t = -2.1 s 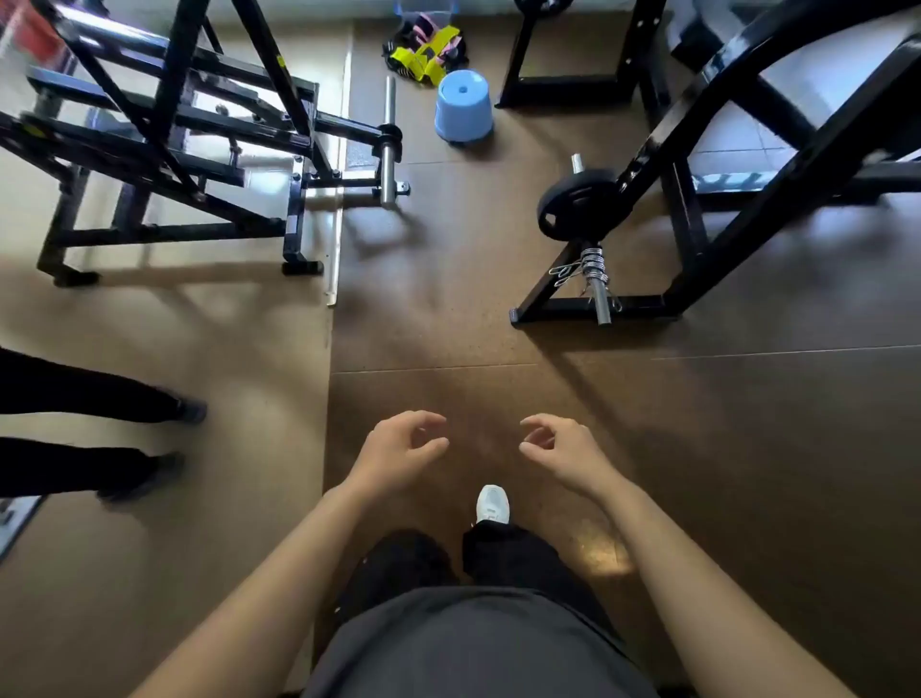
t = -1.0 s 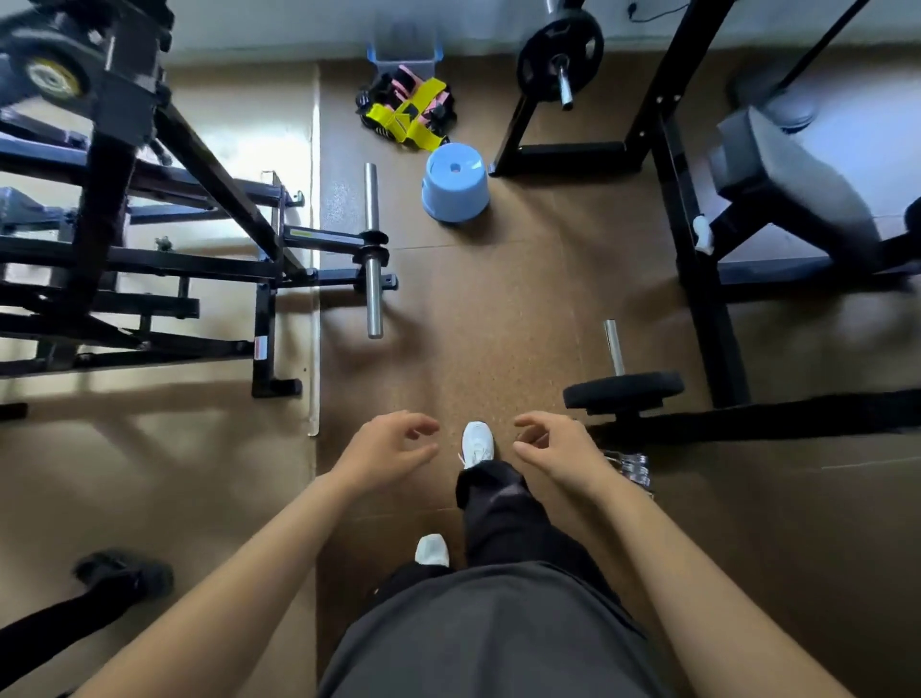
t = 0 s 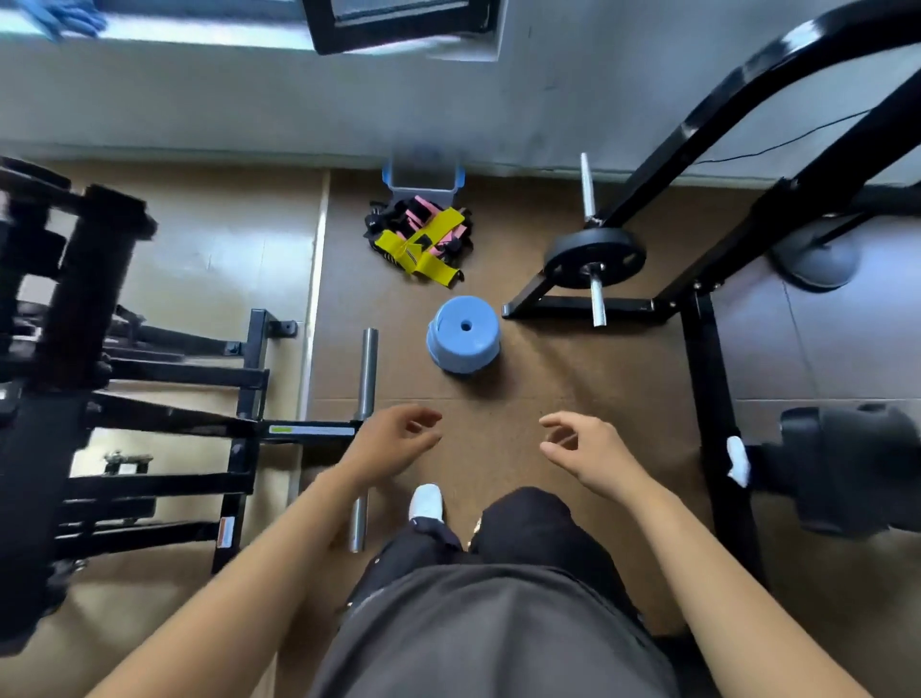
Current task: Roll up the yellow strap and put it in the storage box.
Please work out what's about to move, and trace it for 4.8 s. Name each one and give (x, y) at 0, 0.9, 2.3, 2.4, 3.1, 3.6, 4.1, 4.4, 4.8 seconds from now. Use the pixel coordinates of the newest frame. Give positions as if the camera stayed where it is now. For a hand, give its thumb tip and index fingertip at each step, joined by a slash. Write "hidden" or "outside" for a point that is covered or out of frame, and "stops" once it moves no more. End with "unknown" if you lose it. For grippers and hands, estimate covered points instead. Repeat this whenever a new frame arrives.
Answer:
yellow wrist strap with black velcro: (432, 233) (432, 233) (432, 233) (432, 233) (439, 228) (429, 212) (434, 157) (432, 157) (410, 178)
left hand: (440, 435)/(440, 419) (424, 185)/(427, 183) (414, 143)/(415, 146) (416, 162)/(416, 165) (433, 221)/(426, 219) (430, 207)/(422, 202) (427, 176)/(426, 178) (421, 159)/(420, 163) (416, 152)/(414, 154)
right hand: (543, 446)/(539, 425) (525, 160)/(522, 157) (441, 135)/(438, 139) (438, 156)/(436, 158) (449, 220)/(449, 207) (440, 198)/(438, 195) (436, 123)/(435, 121) (450, 111)/(450, 102) (427, 157)/(424, 147)

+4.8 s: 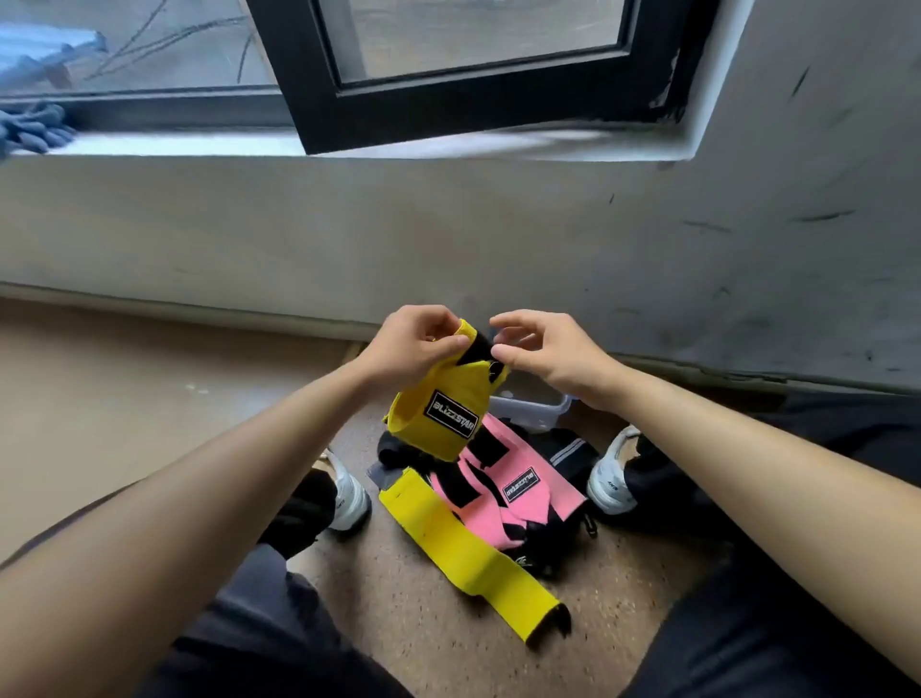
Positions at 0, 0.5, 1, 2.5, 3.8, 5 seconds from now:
yellow wrist strap with black velcro: (443, 400) (472, 429) (469, 444) (492, 465) (500, 481) (505, 468)
yellow wrist strap with black velcro: (469, 558) (469, 558) (469, 558) (422, 454) (439, 513) (485, 413)
black strap with white stripes: (394, 455) (394, 455) (394, 455) (394, 455) (410, 456) (411, 478)
left hand: (466, 338)/(462, 342) (480, 384)/(480, 388) (436, 416)/(433, 425) (434, 392)/(451, 384) (394, 403)/(387, 412) (459, 348)/(460, 354)
right hand: (494, 354)/(492, 327) (502, 399)/(507, 391) (530, 404)/(536, 401) (478, 401)/(477, 373) (510, 456)/(509, 448) (471, 413)/(488, 387)

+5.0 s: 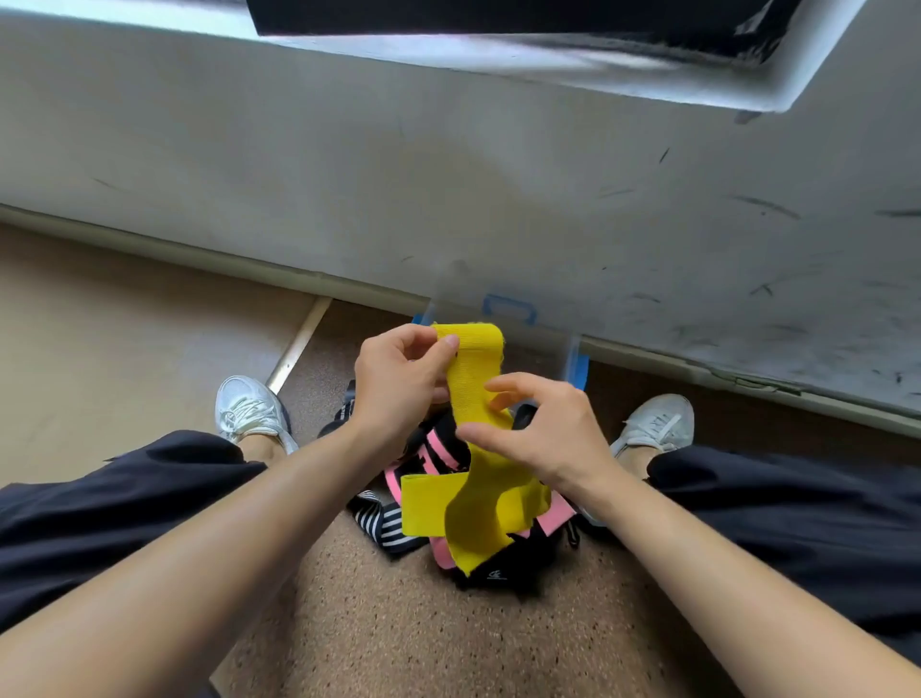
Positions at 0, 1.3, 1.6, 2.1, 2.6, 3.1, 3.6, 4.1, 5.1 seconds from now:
yellow wrist strap with black velcro: (497, 504) (570, 385) (605, 368) (577, 445) (567, 459) (547, 505) (507, 478) (479, 472) (500, 466)
yellow wrist strap with black velcro: (475, 425) (468, 398) (473, 387) (434, 425) (423, 403) (440, 396) (431, 392) (449, 380) (479, 391)
left hand: (450, 336)/(449, 343) (443, 380)/(421, 366) (415, 351)/(390, 349) (392, 382)/(388, 386) (405, 364)/(407, 367) (439, 347)/(447, 356) (446, 349)/(440, 355) (446, 349)/(442, 335) (491, 365)/(481, 355)
right hand: (459, 430)/(483, 390) (590, 298)/(615, 352) (648, 281)/(677, 343) (639, 334)/(663, 381) (603, 350)/(600, 355) (508, 378)/(495, 370) (508, 354)/(504, 359) (497, 361)/(486, 353) (520, 339)/(522, 336)

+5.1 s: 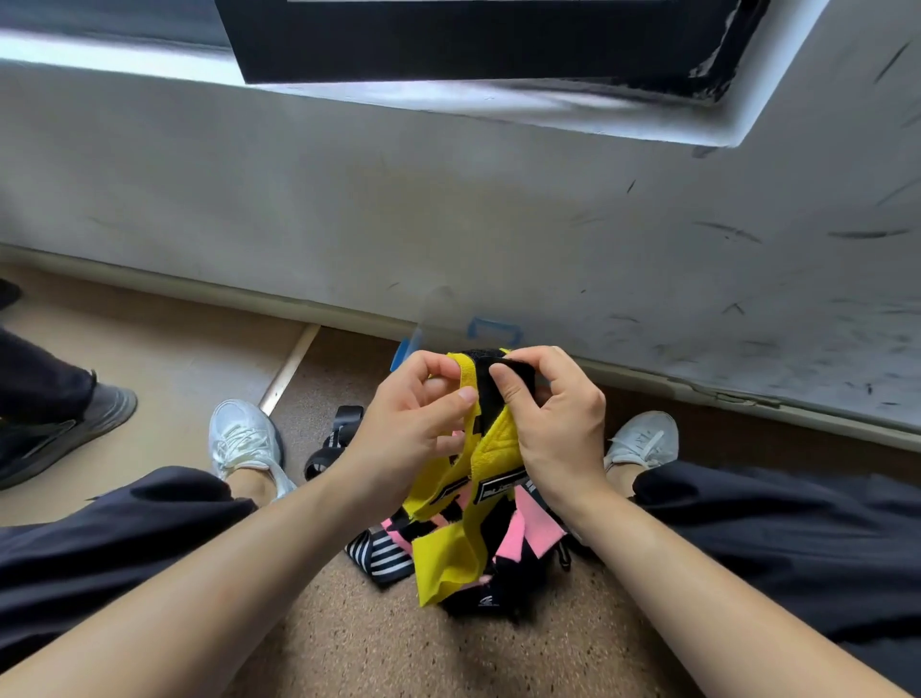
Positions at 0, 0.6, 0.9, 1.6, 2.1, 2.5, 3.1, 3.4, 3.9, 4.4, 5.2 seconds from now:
yellow wrist strap with black velcro: (482, 489) (532, 455) (554, 446) (528, 412) (531, 354) (632, 386) (651, 416) (583, 404) (600, 392) stops
yellow wrist strap with black velcro: (458, 417) (511, 349) (533, 332) (499, 273) (491, 276) (580, 320) (543, 341) (520, 330) (543, 313) (541, 317) (556, 311)
left hand: (471, 391)/(461, 381) (522, 344)/(499, 329) (548, 328)/(527, 319) (520, 273)/(512, 253) (531, 245)/(494, 284) (570, 273)/(575, 277) (525, 315)/(528, 314) (525, 289)/(533, 292) (538, 297)/(528, 224) (536, 274)/(541, 231) (545, 277)/(548, 228)
right hand: (498, 365)/(500, 362) (545, 318)/(574, 338) (564, 307)/(551, 320) (536, 256)/(545, 253) (542, 232)/(539, 216) (606, 273)/(578, 273) (615, 348)/(601, 339) (556, 330)/(541, 269) (570, 258)/(561, 273) (573, 243)/(549, 256) (578, 227)/(568, 242)

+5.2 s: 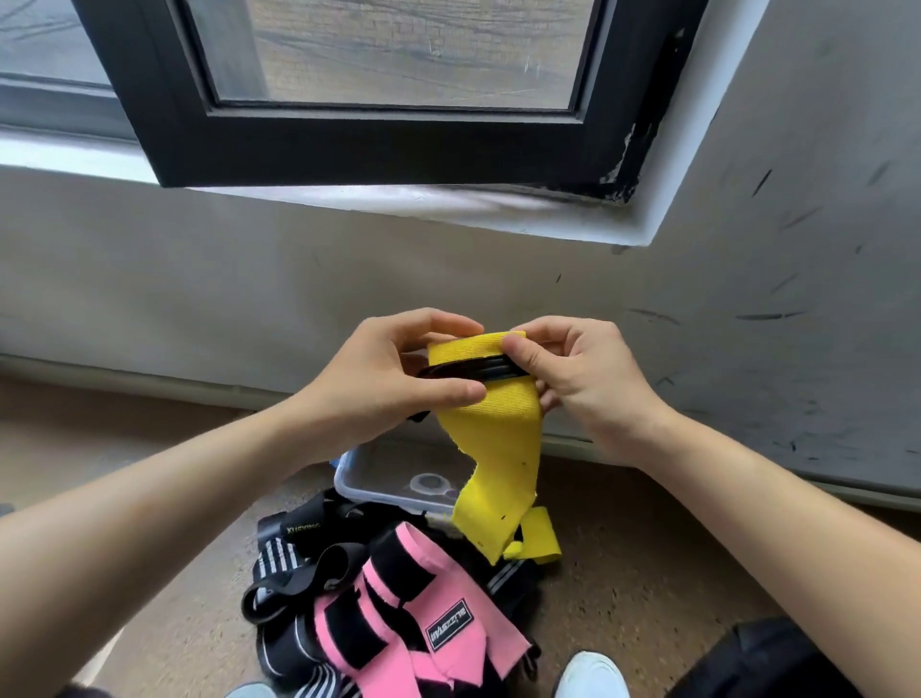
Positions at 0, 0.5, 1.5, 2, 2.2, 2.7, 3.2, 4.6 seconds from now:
yellow wrist strap with black velcro: (492, 425) (485, 436) (494, 422) (486, 421) (486, 416) (494, 416) (494, 407) (493, 398)
left hand: (478, 393)/(479, 338) (464, 368)/(473, 366) (484, 357)/(482, 350) (474, 372)/(472, 347) (469, 374)/(469, 341) (478, 339)/(480, 346) (474, 370)/(473, 326) (479, 355)/(479, 354)
right hand: (508, 338)/(500, 350) (499, 359)/(485, 345) (514, 355)/(502, 340) (508, 360)/(492, 333) (505, 352)/(489, 340) (510, 365)/(504, 331) (509, 349)/(493, 338) (505, 360)/(499, 331)

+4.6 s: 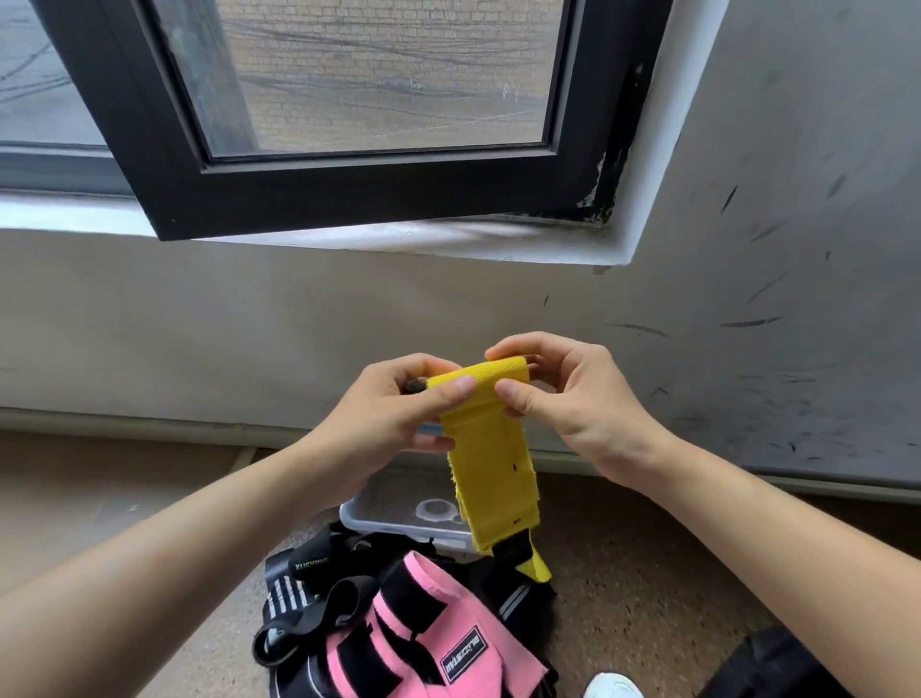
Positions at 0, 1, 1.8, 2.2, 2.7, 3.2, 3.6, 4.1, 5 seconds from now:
yellow wrist strap with black velcro: (521, 550) (510, 543) (500, 521) (486, 501) (487, 479) (473, 470) (474, 454) (481, 440) (483, 446)
yellow wrist strap with black velcro: (486, 425) (485, 409) (475, 383) (474, 379) (471, 373) (472, 386) (467, 384) (475, 377) (474, 372)
left hand: (470, 384)/(471, 382) (475, 384)/(479, 371) (481, 415)/(470, 357) (473, 389)/(467, 373) (474, 400)/(464, 354) (467, 368)/(467, 380) (474, 397)/(457, 346) (483, 384)/(484, 371) (480, 402)/(468, 341)
right hand: (495, 387)/(488, 360) (498, 394)/(493, 355) (500, 379)/(483, 379) (496, 404)/(480, 354) (501, 366)/(468, 368) (492, 417)/(475, 359) (503, 356)/(476, 353) (510, 375)/(494, 340) (495, 365)/(479, 356)

